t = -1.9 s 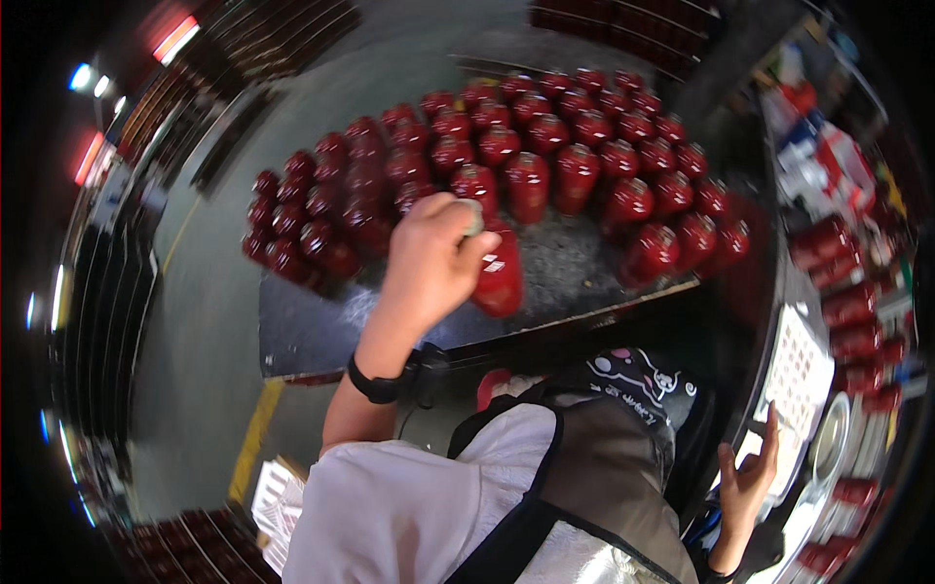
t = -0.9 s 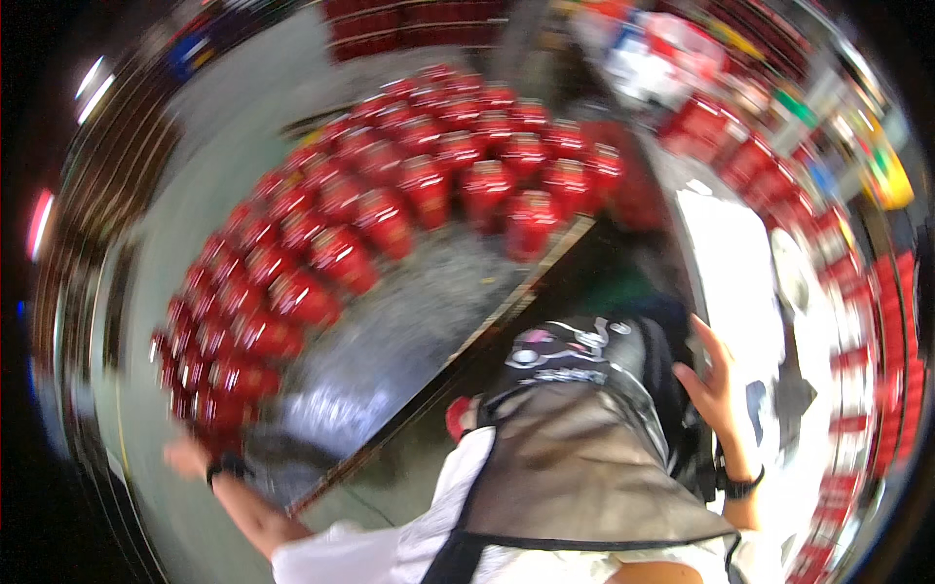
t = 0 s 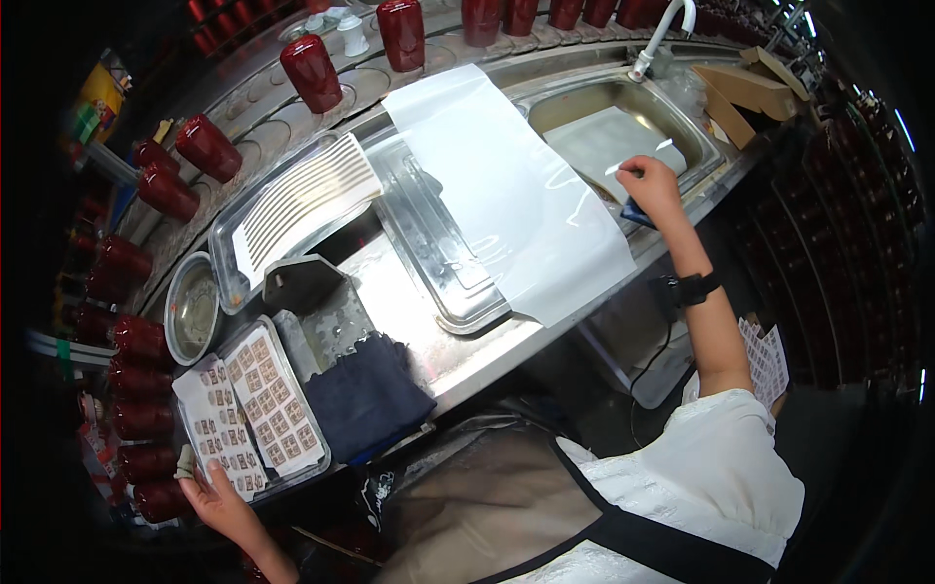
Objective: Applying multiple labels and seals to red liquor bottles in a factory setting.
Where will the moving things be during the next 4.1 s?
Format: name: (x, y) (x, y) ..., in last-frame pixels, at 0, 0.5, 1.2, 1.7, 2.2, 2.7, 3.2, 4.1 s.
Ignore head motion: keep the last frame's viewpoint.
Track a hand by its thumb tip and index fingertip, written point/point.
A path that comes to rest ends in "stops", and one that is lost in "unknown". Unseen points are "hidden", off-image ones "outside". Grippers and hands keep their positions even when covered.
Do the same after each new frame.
blank white backing sheet: (504, 197) (499, 186) (458, 128) (466, 126) (670, 240) (690, 275) (660, 337) (660, 337)
small blue squeegee: (637, 215) (637, 248) (563, 145) (561, 180) (618, 224) (663, 262) (695, 295) hidden
left hand: (205, 464)/(187, 452) (230, 429)/(210, 410) (246, 457)/(227, 439) (248, 452)/(232, 433) (264, 400)/(254, 376) (290, 386)/(280, 362) (309, 376)/(299, 350) (315, 392)/(306, 370)
right hand: (617, 170)/(622, 166) (598, 220)/(611, 213) (511, 107)/(509, 95) (527, 150)/(527, 151) (741, 289)/(738, 280) (718, 320)/(720, 317) (703, 254)/(704, 251) (619, 190)/(615, 193)

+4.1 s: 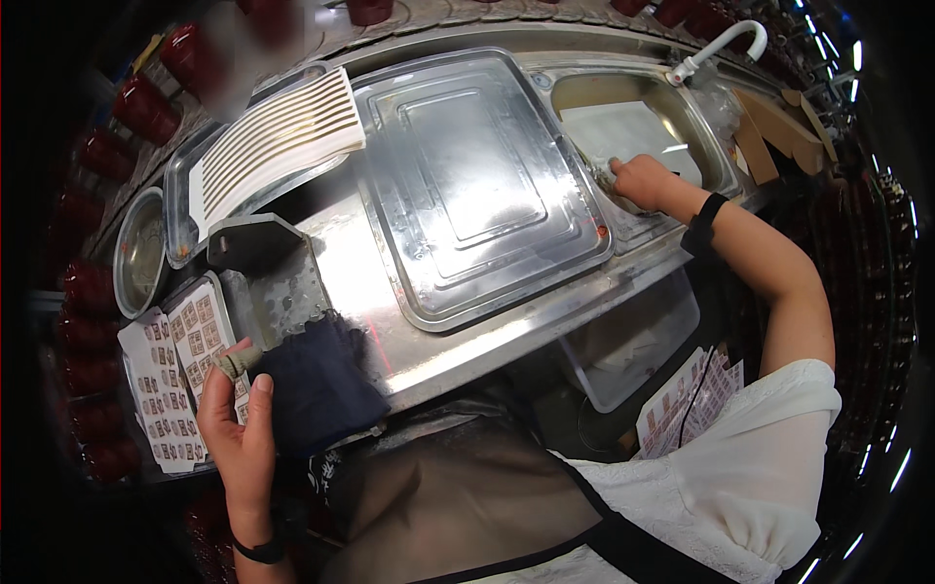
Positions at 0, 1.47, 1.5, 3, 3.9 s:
large sheet of gold and pink decals: (621, 137) (618, 154) (620, 154) (672, 208) (733, 210)
left hand: (257, 380)/(249, 351) (270, 368)/(262, 342) (274, 365)/(267, 341) (628, 189)/(621, 183) (698, 259)/(698, 255)
right hand: (628, 191)/(623, 193) (654, 168)/(653, 170) (656, 166)/(655, 167) (702, 229)/(705, 227) (687, 355)/(687, 332)

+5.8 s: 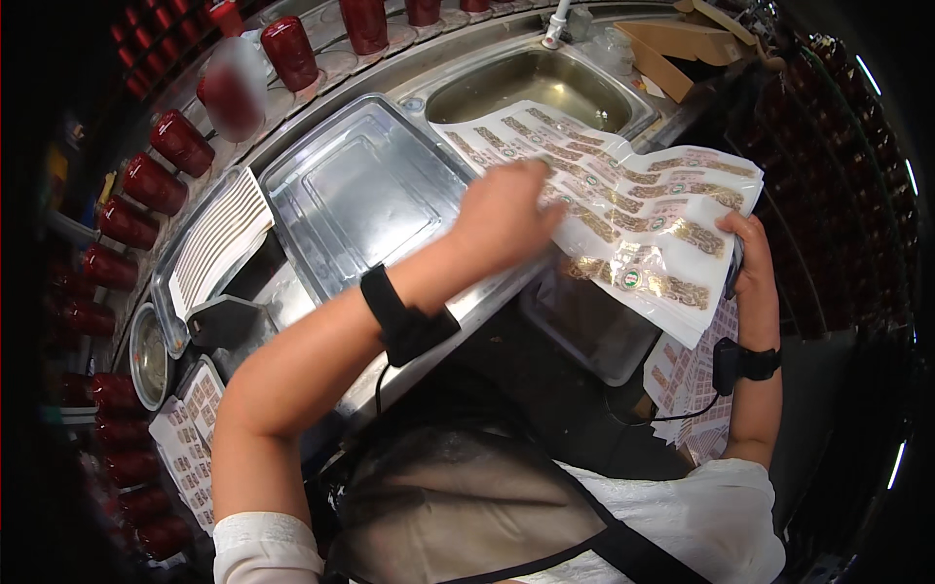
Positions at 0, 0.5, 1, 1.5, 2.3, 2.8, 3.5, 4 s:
large sheet of gold and pink decals: (621, 204) (607, 195) (598, 199) (604, 197) (510, 512) outside (419, 516) (442, 481)
small blue squeegee: (735, 266) (742, 285) (746, 268) (747, 254) (749, 217) (721, 299) (673, 329) (656, 338)
left hand: (561, 211)/(538, 185) (458, 135)/(457, 125) (471, 144)/(465, 145) (467, 121)/(465, 121) (439, 471)/(442, 431) (530, 580)/(528, 561) (555, 495)/(563, 482) (530, 488)/(542, 479)
right hand: (721, 223)/(708, 200) (734, 247)/(722, 224) (735, 240)/(721, 216) (735, 220)/(721, 202) (719, 158)/(708, 129) (640, 246)/(612, 155) (455, 105)/(437, 79) (632, 289)/(627, 253)

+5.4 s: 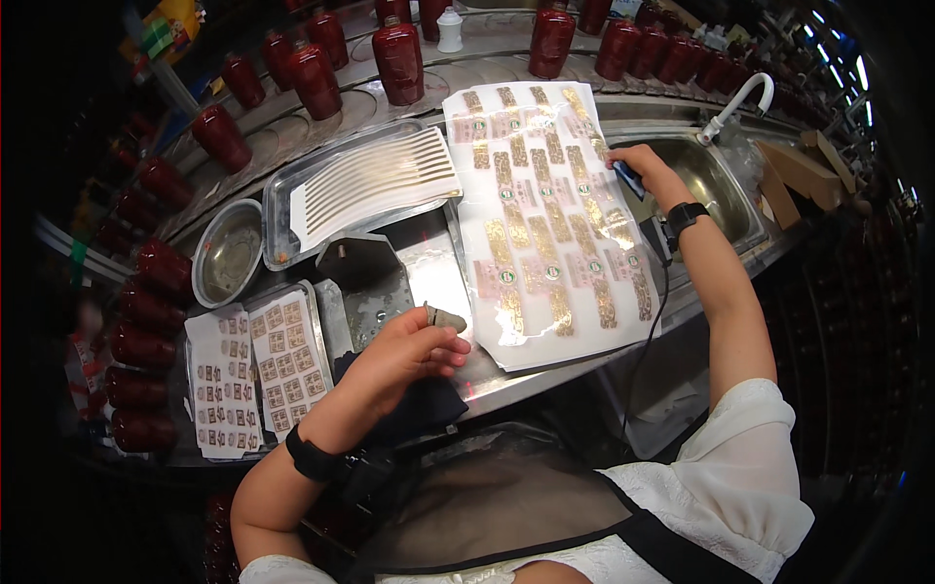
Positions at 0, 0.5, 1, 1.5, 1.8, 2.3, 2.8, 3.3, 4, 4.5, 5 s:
small blue squeegee: (630, 180) (620, 192) (644, 211) (638, 217) (636, 219) (629, 211) (627, 217) (635, 224) (678, 301) (668, 288) (679, 286)
left hand: (453, 330)/(457, 330) (453, 339)/(458, 333) (487, 319)/(466, 291) (484, 320)/(460, 297) (489, 330)/(460, 310) (482, 312)/(474, 294) (519, 304)/(515, 271) (514, 356)/(494, 331) (508, 350)/(482, 317) (503, 344)/(482, 292) (500, 345)/(484, 306)
right hand: (604, 154)/(612, 163) (608, 162)/(588, 152) (614, 182)/(616, 184) (611, 191)/(605, 186) (610, 189)/(607, 184) (605, 187)/(607, 188) (604, 188)/(607, 187) (611, 193)/(611, 185) (653, 270)/(649, 269) (645, 259)/(642, 255) (657, 255)/(650, 249)

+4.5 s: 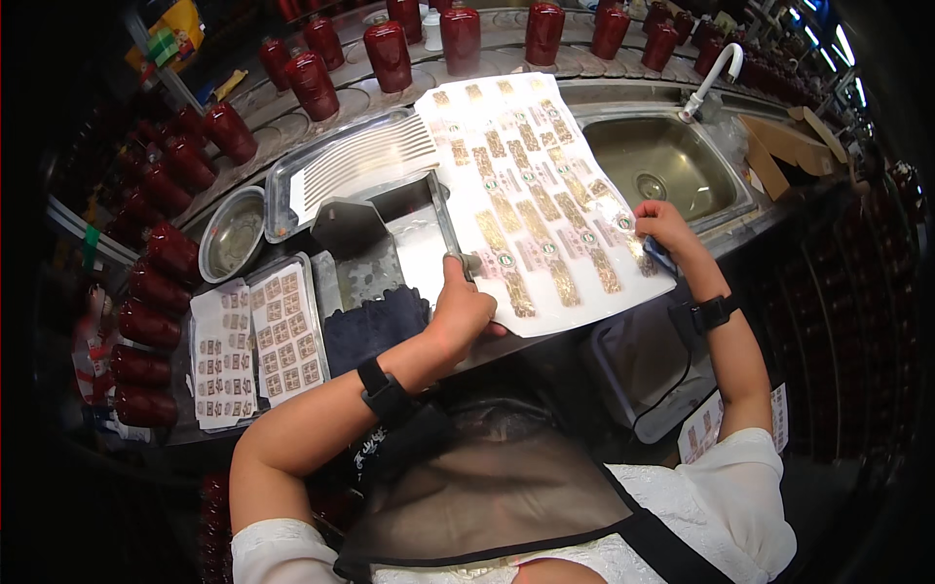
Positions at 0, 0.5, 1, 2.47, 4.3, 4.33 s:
red liquor bottle: (145, 407) (145, 407) (145, 407) (150, 407) (367, 283) (367, 283)
small blue squeegee: (659, 255) (670, 254) (687, 251) (594, 264) (471, 273) (471, 263)
left hand: (492, 305)/(471, 258) (488, 306)/(474, 271) (402, 293)/(388, 268) (116, 385)/(116, 403) (362, 372)/(324, 296) (366, 395)/(330, 307)
right hand: (635, 227)/(631, 224) (646, 224)/(640, 219) (676, 206)/(666, 209) (600, 229)/(590, 227) (425, 272)/(411, 225) (421, 253)/(411, 213)

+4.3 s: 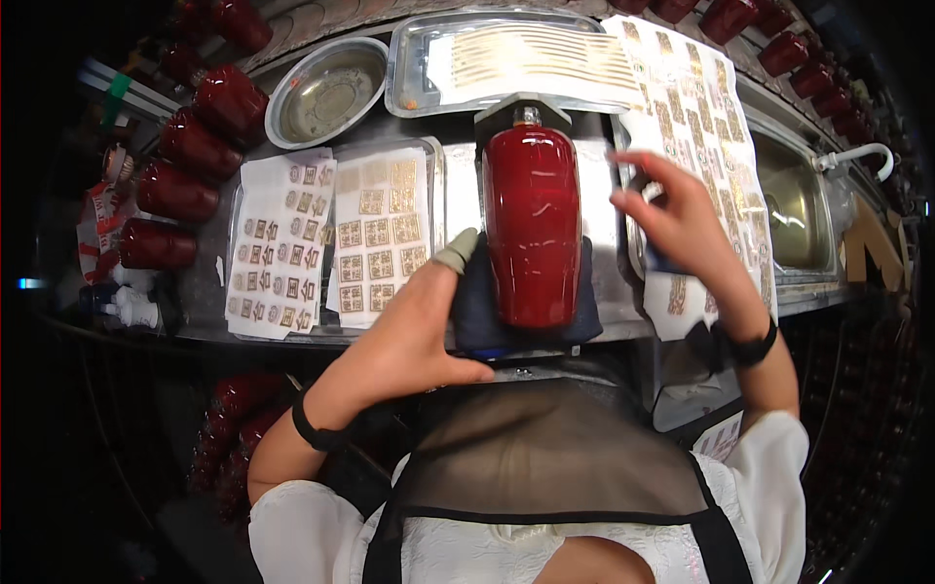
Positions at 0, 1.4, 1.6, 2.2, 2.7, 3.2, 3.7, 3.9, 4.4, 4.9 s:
red liquor bottle: (533, 223) (561, 221) stops
small blue squeegee: (660, 257) (630, 289) (634, 286) (650, 306) (662, 321) (659, 309) (602, 281) (609, 279) (625, 242) (618, 242)
gold character decal: hidden hidden hidden hidden hidden (526, 259) (566, 200) (562, 198) (568, 201) (568, 205)
left hand: (496, 356)/(468, 232) (558, 329)/(524, 187) (560, 321)/(530, 187) (251, 224)/(223, 220) (221, 219)/(223, 205) (505, 216)/(531, 163) (553, 147)/(555, 127) (522, 149)/(507, 123) (567, 232)/(532, 186) (564, 231)/(532, 182)
right hand: (609, 214)/(607, 157) (575, 329)/(610, 199) (585, 325)/(617, 200) (637, 267)/(645, 208) (638, 273)/(643, 218) (634, 235)/(636, 191) (569, 225)/(608, 166) (579, 220)/(611, 167) (580, 155)/(591, 134) (574, 169)/(585, 145)

